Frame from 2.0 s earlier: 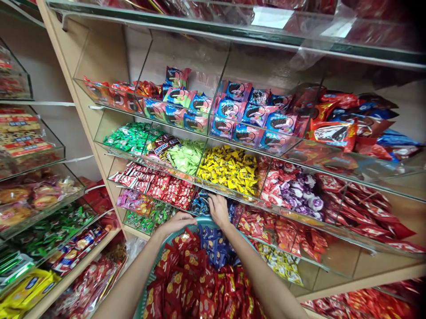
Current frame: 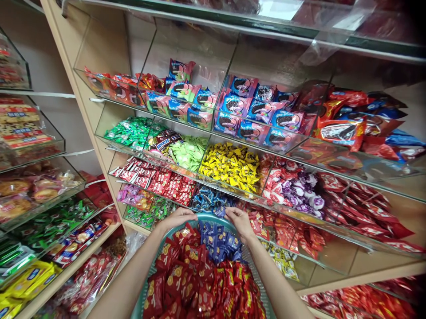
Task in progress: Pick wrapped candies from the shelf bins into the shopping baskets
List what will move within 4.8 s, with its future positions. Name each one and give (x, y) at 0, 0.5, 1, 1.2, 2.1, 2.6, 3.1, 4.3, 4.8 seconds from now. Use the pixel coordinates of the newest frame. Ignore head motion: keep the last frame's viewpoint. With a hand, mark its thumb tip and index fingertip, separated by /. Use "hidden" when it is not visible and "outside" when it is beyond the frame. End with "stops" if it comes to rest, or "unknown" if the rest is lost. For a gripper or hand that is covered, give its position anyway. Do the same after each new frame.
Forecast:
teal plastic basket of candies: (205, 278) (207, 281) (206, 280) (206, 281) (206, 283) (206, 284) stops
blue wrapped candy: (220, 212) (203, 220) (202, 223) (202, 223) (201, 229) (201, 228) (232, 244) (217, 259) (208, 273)
right hand: (226, 211)/(225, 210) (209, 221)/(209, 223) (207, 226)/(207, 229) (208, 226)/(209, 229) (207, 227)/(205, 231) (208, 227)/(206, 231) (237, 243)/(233, 242) (224, 265)/(216, 250) (228, 212)/(225, 211)

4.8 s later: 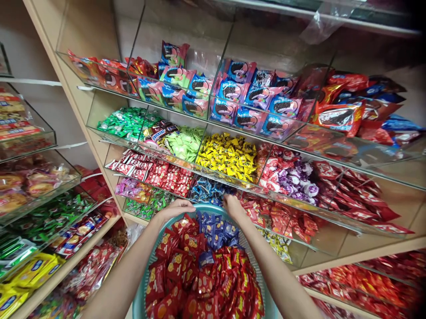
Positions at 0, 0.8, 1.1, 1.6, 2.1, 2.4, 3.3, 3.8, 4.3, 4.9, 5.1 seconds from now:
blue wrapped candy: hidden hidden hidden (223, 195) (221, 240) (218, 227) hidden hidden hidden hidden hidden
right hand: (225, 201)/(222, 201) (218, 202)/(221, 202) (217, 202)/(220, 202) (223, 196)/(223, 200) (223, 246)/(229, 250) (221, 226)/(223, 227) (223, 200)/(220, 194) (222, 199)/(222, 195) (216, 205)/(219, 202) (218, 205)/(219, 199) (223, 199)/(223, 198)

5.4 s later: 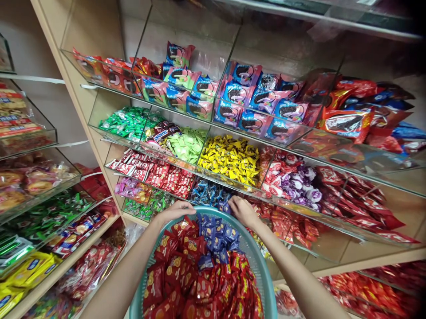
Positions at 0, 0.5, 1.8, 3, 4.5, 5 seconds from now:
blue wrapped candy: (228, 206) (219, 230) hidden hidden hidden hidden
left hand: (195, 212)/(196, 213) (196, 212)/(196, 213) (196, 210)/(200, 205) (196, 210)/(200, 205) (195, 215)/(196, 215) (194, 214)/(192, 215)
right hand: (229, 201)/(230, 207) (223, 229)/(225, 236) (222, 199)/(222, 201) (220, 208)/(221, 202) (205, 218)/(205, 215) (196, 219)/(200, 228)

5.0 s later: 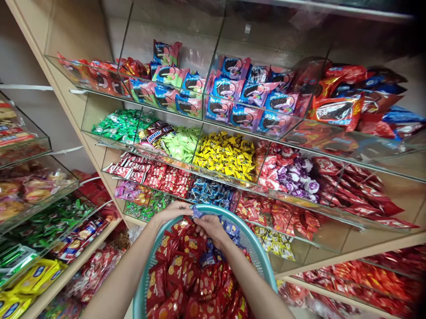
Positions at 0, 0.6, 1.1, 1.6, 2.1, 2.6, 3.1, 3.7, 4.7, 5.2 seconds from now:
blue wrapped candy: (197, 214) (199, 216) (222, 254) (214, 276) stops
right hand: (195, 218)/(199, 226) (201, 223)/(204, 229) (230, 251)/(222, 247) (233, 222)/(225, 214) (218, 206)/(221, 201) (220, 200)/(223, 198) (220, 181)/(218, 182) (214, 184)/(216, 180) (215, 205)/(217, 207) (213, 212)/(216, 212)

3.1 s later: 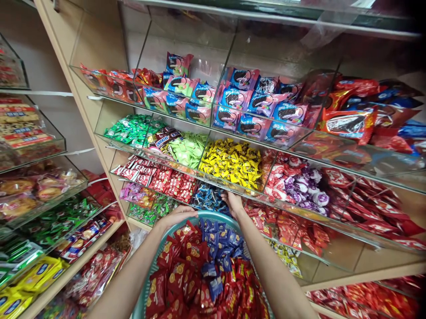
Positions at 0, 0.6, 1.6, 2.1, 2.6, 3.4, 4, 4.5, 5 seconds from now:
blue wrapped candy: hidden hidden hidden hidden hidden hidden (223, 209) (219, 233) (218, 273)
right hand: (225, 188)/(223, 189) (219, 190)/(221, 186) (218, 212)/(221, 214) (217, 219)/(220, 219) (214, 211)/(221, 216) (214, 211)/(221, 216) (219, 206)/(223, 211) (220, 233)/(216, 233) (223, 289)/(214, 280)

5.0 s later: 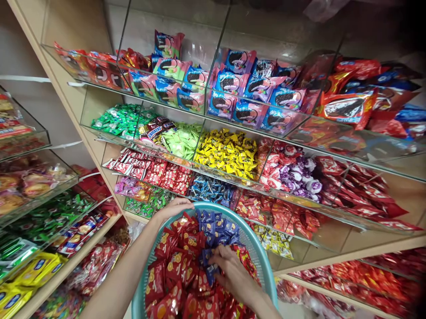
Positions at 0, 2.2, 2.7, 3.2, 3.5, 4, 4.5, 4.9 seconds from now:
blue wrapped candy: (211, 274) (213, 265) stops
blue wrapped candy: (214, 260) (219, 251) stops
blue wrapped candy: hidden hidden hidden hidden (230, 194) (227, 226) (223, 225) hidden
right hand: (220, 274)/(211, 266) (222, 202)/(218, 199) unknown

